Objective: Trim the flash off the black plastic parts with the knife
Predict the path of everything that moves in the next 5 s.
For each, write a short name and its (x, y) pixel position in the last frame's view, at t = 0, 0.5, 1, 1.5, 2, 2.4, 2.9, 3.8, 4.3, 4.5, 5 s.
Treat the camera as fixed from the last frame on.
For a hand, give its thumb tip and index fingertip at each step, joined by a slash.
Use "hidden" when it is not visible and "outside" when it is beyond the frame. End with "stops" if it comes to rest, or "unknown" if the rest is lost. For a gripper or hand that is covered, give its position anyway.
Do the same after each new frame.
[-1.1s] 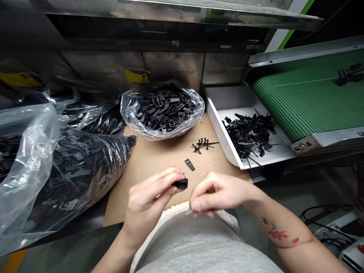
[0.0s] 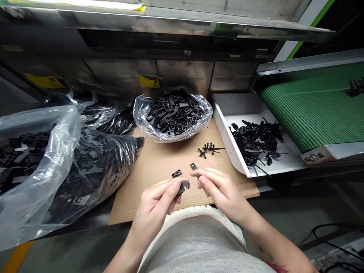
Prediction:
craft knife with pale handle: (200, 177) (195, 186) (195, 190) (209, 188) (212, 207) (208, 183) (199, 193) (211, 198) (212, 167) (202, 188) (207, 192)
black plastic hooked clip: (177, 174) (177, 174) (177, 174) (177, 174) (177, 174) (186, 174) (188, 188) (189, 193) (194, 192) (181, 188) (192, 193)
left hand: (180, 185)/(190, 184) (176, 188)/(188, 186) (180, 189)/(185, 202) (173, 185)/(183, 187) unknown
right hand: (200, 178)/(190, 176) (199, 191)/(188, 188) (196, 193)/(193, 202) (196, 195)/(193, 191) (201, 186)/(194, 185) (208, 187)/(198, 182) (203, 198)/(193, 194) (200, 200)/(197, 217) (208, 173)/(204, 176) (206, 192)/(197, 191) (211, 195)/(201, 189)

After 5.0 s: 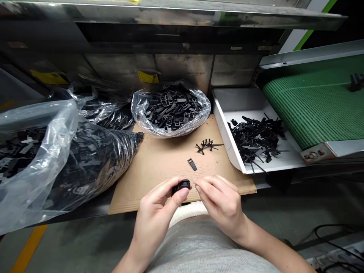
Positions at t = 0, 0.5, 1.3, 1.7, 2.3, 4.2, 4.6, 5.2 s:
craft knife with pale handle: (197, 187) (217, 186) (237, 185) (236, 181) (240, 163) (229, 195) (202, 168) (183, 183)
black plastic hooked clip: (181, 187) (219, 183) (252, 185) (259, 175) (260, 172) hidden hidden hidden
flat black plastic lever with slot: (192, 165) (192, 165) (192, 165) (192, 165) (192, 165) (192, 165) (192, 165) (173, 172)
left hand: (187, 191)/(189, 182) (206, 190)/(214, 184) (224, 189)/(230, 184) (227, 184)/(236, 180) (231, 182)/(238, 184) unknown
right hand: (200, 189)/(191, 183) (217, 186)/(210, 195) (242, 189)/(229, 180) (240, 184)/(228, 176) (243, 167)/(235, 161) (222, 178)/(216, 177) (195, 171)/(196, 173) (167, 187)/(174, 177)

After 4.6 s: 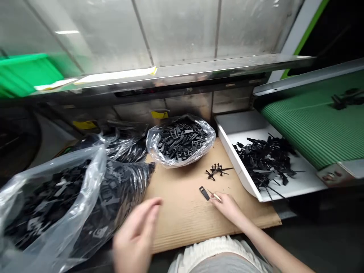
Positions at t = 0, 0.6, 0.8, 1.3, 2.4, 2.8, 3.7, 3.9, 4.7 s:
craft knife with pale handle: (217, 197) (200, 217) (200, 219) (194, 227) (206, 219) (206, 220) (195, 221) (196, 217) (192, 223)
flat black plastic lever with slot: (204, 193) (189, 204) (183, 216) (183, 221) (185, 223) (184, 226) (185, 213) (184, 216) (184, 219)
left hand: (157, 209)/(157, 196) (185, 209)/(188, 200) (177, 222)/(181, 212) (178, 232)/(181, 222) (171, 223)/(178, 211) (172, 219)/(175, 229) (183, 220)/(186, 223) (184, 225)/(187, 225) (184, 230)/(188, 233)
right hand: (210, 200)/(211, 203) (186, 223)/(191, 211) (203, 222)/(194, 220) (199, 236)/(194, 221) (189, 214)/(194, 237) (189, 224)/(196, 241) (199, 226)/(193, 223) (199, 219)/(195, 217) (196, 225)/(194, 226)

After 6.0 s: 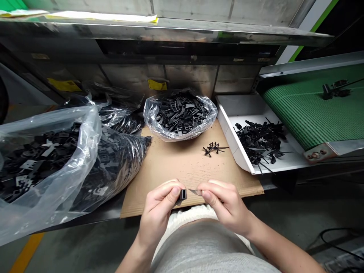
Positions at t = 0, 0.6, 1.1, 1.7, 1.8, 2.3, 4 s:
craft knife with pale handle: (200, 193) (200, 184) (196, 183) (191, 187) (191, 186) (221, 210) (236, 124)
flat black plastic lever with slot: (182, 195) (177, 180) (180, 182) (177, 182) (177, 181) (176, 177) hidden
black plastic sprue: (336, 90) (336, 90) (336, 90) (336, 90) (336, 90) (336, 90) (222, 136)
left hand: (181, 186)/(185, 202) (180, 180)/(186, 174) (178, 186)/(186, 182) (178, 184)/(186, 180) (177, 184)/(185, 179) (175, 182)/(182, 172) unknown
right hand: (203, 192)/(196, 199) (201, 187)/(191, 189) (199, 187)/(193, 195) (191, 188)/(195, 206) (191, 189)/(197, 207) (197, 178)/(195, 183) (225, 123)/(232, 133)

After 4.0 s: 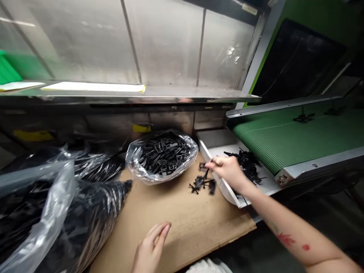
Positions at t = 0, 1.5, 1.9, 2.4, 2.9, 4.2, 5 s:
craft knife with pale handle: (216, 163) (204, 233) (201, 241) (215, 232) (200, 238) (200, 224) (198, 242)
black plastic hooked clip: hidden (184, 231) (189, 237) (189, 239) (188, 240) (184, 231) (184, 241)
right hand: (206, 163)/(214, 171) (206, 238)/(195, 229) (204, 246)/(194, 243) (218, 230)/(211, 236) (201, 245)/(200, 264) (203, 228)/(194, 225) (199, 245)/(202, 265)

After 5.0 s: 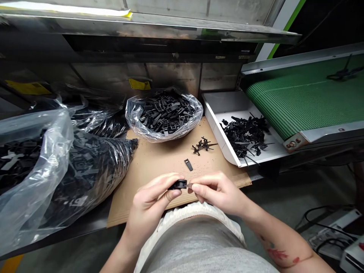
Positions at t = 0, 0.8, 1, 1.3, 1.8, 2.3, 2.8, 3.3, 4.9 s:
craft knife with pale handle: (192, 186) (190, 179) (188, 178) (185, 177) (194, 157) (191, 175) (191, 181) (191, 179) (191, 186)
black plastic hooked clip: (179, 184) (179, 175) (178, 174) (175, 175) (180, 177) (176, 176) (177, 179) (181, 182) hidden
left hand: (179, 189)/(185, 180) (182, 182)/(182, 172) (181, 182)/(180, 171) (178, 182)/(179, 171) (184, 183)/(184, 173) (178, 179)/(182, 176) (177, 182)/(181, 174) (177, 184)/(185, 180) unknown
right hand: (192, 188)/(194, 202) (192, 187)/(182, 183) (191, 184)/(182, 187) (189, 181)/(186, 194) (184, 163)/(182, 157) (195, 176)/(183, 177) (194, 184)/(183, 185) (194, 180)/(185, 185) (188, 191)/(183, 193)

